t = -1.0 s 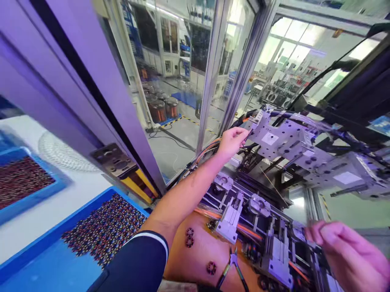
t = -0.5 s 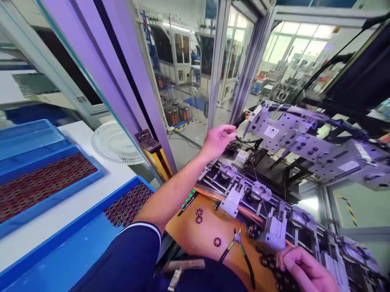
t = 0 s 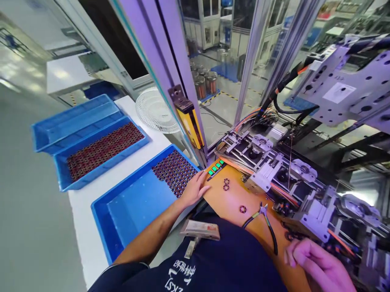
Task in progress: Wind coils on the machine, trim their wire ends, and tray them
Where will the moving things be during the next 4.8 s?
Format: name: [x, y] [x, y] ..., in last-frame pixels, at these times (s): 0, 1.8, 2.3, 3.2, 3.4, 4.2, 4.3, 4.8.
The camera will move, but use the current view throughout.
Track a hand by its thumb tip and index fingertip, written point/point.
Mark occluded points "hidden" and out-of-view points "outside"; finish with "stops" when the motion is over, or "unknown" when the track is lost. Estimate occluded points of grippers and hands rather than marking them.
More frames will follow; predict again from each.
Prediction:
left hand: [209, 186]/[207, 173] [291, 169]/[298, 169] [260, 226]/[278, 241] [268, 101]/[271, 109] [286, 117]/[277, 123] [278, 141]/[273, 138] [278, 142]/[274, 139] [282, 141]/[277, 139]

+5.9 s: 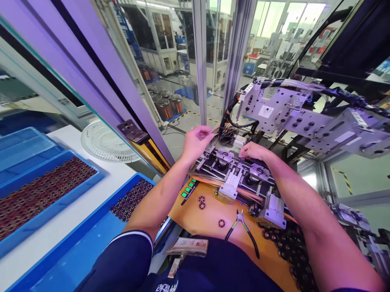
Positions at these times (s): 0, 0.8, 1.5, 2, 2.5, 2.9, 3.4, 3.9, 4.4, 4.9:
copper-wound stator coil: [222, 223] [222, 223] [222, 223] [222, 223] [222, 223] [222, 223] [222, 223] [211, 224] [209, 221] [209, 221]
bare black stator core: hidden hidden hidden hidden hidden hidden hidden hidden [272, 235] [240, 256]
left hand: [214, 134]/[213, 130] [186, 201]/[184, 185] [238, 152]/[239, 147] unknown
right hand: [236, 153]/[238, 154] [237, 153]/[239, 155] [231, 150]/[233, 153] [274, 173]/[276, 159] [283, 262]/[284, 251] outside/[292, 281] [227, 239]/[228, 228] [234, 242]/[236, 232] [268, 241]/[268, 242] [244, 275]/[241, 270]

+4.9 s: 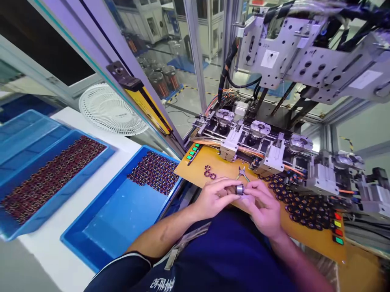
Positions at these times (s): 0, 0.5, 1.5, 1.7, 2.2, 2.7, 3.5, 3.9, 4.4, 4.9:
bare black stator core: [239, 190] [233, 177] [223, 112] stops
bare black stator core: hidden hidden hidden hidden hidden hidden [300, 214] [300, 214] [252, 170] [254, 155]
left hand: [241, 196]/[243, 185] [231, 182]/[234, 170] [204, 163]/[200, 155] [204, 164]/[201, 155] [203, 163]/[200, 155] [226, 126]/[226, 111] [229, 129]/[230, 114] [233, 170]/[237, 159] [248, 179]/[255, 166] [239, 172]/[244, 153]
right hand: [243, 198]/[240, 194] [234, 180]/[231, 179] [225, 112]/[223, 114] [225, 112]/[224, 115] [239, 110]/[229, 108] [308, 172]/[317, 151] [292, 216]/[292, 214] [298, 221]/[294, 215] [255, 180]/[250, 175] [256, 163]/[251, 160]

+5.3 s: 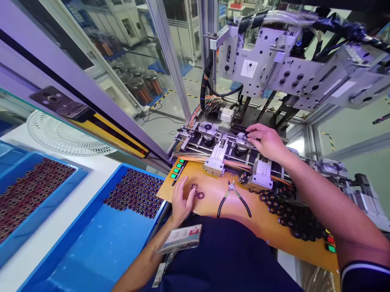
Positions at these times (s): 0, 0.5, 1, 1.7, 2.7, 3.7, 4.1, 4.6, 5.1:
bare black stator core: hidden hidden hidden hidden [265, 236] [289, 150] stops
left hand: [193, 188]/[189, 177] [195, 187]/[192, 178] [195, 188]/[193, 179] [196, 193]/[192, 182] [266, 249]/[269, 232] [186, 184]/[182, 175] [188, 181]/[184, 173] [194, 191]/[193, 182] [253, 208]/[259, 205]
right hand: [249, 138]/[245, 140] [248, 139]/[245, 142] [251, 141]/[245, 142] [301, 209]/[304, 196] [269, 245]/[269, 243] [294, 153]/[288, 154] [301, 159]/[288, 153] [350, 205]/[359, 188] [309, 246]/[304, 239]

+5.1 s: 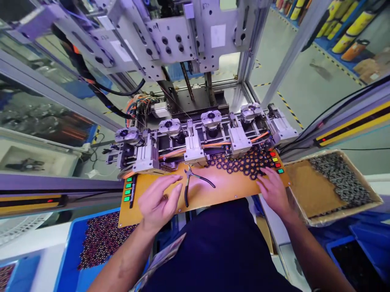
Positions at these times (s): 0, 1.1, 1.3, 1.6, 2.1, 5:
copper-wound stator coil: [152, 201] [152, 201] [152, 201] hidden hidden [138, 212]
bare black stator core: [260, 174] [197, 195] [208, 168] [250, 101] [249, 105] hidden
left hand: [180, 184]/[181, 178] [200, 203]/[200, 190] [180, 197]/[175, 181] [148, 193]/[147, 188] [153, 188]/[151, 185] [141, 212]/[128, 208]
right hand: [259, 181]/[255, 177] [200, 200]/[194, 202] [214, 171]/[208, 173] [254, 101]/[252, 105] [252, 105]/[248, 109] unknown

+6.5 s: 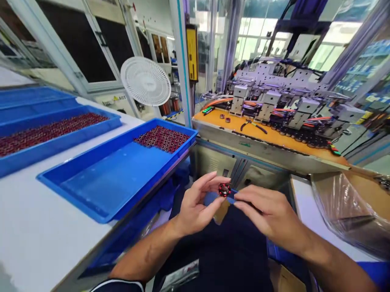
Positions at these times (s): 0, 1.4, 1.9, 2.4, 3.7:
copper-wound stator coil: [224, 190] [229, 194] [232, 200] [233, 205] [232, 208]
left hand: [224, 198]/[218, 170] [228, 203]/[225, 176] [234, 209]/[235, 195] [233, 212]/[236, 201] [232, 217]/[236, 203]
right hand: [239, 201]/[235, 198] [235, 194]/[237, 201] [236, 198]/[238, 205] [239, 199]/[242, 209] [237, 203]/[239, 212]

